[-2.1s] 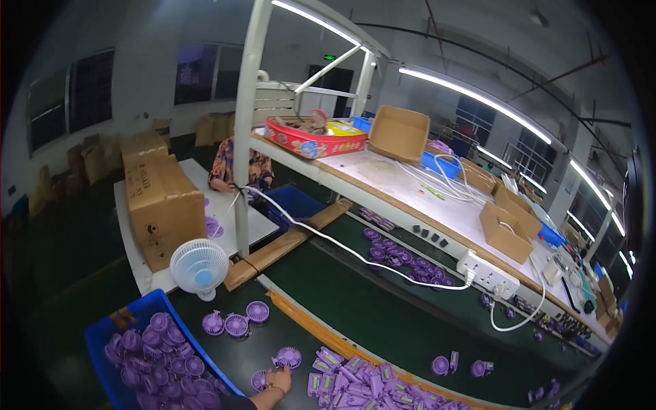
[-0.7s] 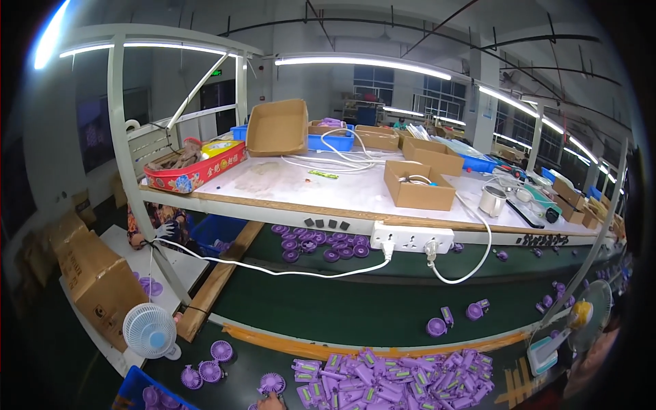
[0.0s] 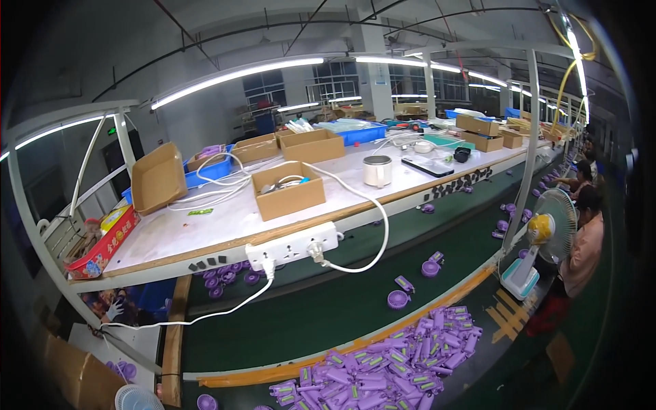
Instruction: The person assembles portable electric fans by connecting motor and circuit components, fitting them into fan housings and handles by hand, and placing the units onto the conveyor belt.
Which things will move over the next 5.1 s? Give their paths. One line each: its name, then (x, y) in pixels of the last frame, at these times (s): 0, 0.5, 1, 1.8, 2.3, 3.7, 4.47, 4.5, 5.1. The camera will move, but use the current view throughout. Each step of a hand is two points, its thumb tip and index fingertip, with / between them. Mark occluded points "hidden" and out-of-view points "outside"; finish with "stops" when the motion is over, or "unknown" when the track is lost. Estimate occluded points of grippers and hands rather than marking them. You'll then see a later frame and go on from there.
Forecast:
left hand: outside outside outside outside outside (416, 384)/(409, 383) (415, 386)/(413, 375) (415, 386)/(414, 376) (434, 369)/(432, 361)
right hand: (435, 404)/(436, 397) (447, 396)/(449, 390) (451, 396)/(453, 391) (469, 386)/(470, 381) (471, 386)/(472, 382) (416, 374)/(405, 373) (429, 387)/(427, 387) (429, 387)/(427, 388) (451, 365)/(443, 370)

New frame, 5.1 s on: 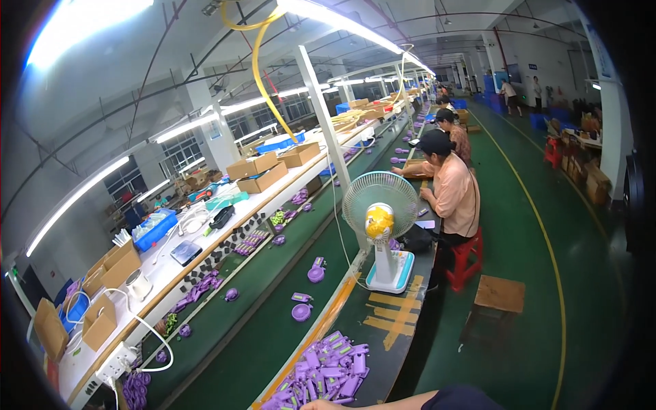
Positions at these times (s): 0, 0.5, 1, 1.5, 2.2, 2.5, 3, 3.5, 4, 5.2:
round purple fan head: hidden hidden outside outside outside (229, 408) (242, 379) stops
purple fan handle with green battery: hidden hidden (339, 393) (351, 402) outside (237, 403) (263, 358) stops
left hand: outside outside outside outside outside (219, 408)/(217, 407) outside outside outside outside
right hand: outside outside outside outside outside outside outside outside/(338, 403) (337, 409)/(334, 399) outside

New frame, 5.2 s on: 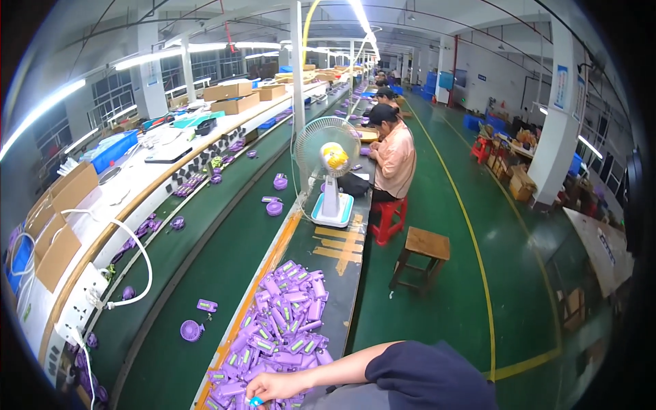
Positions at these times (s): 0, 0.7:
right hand: (254, 402)/(249, 405) outside

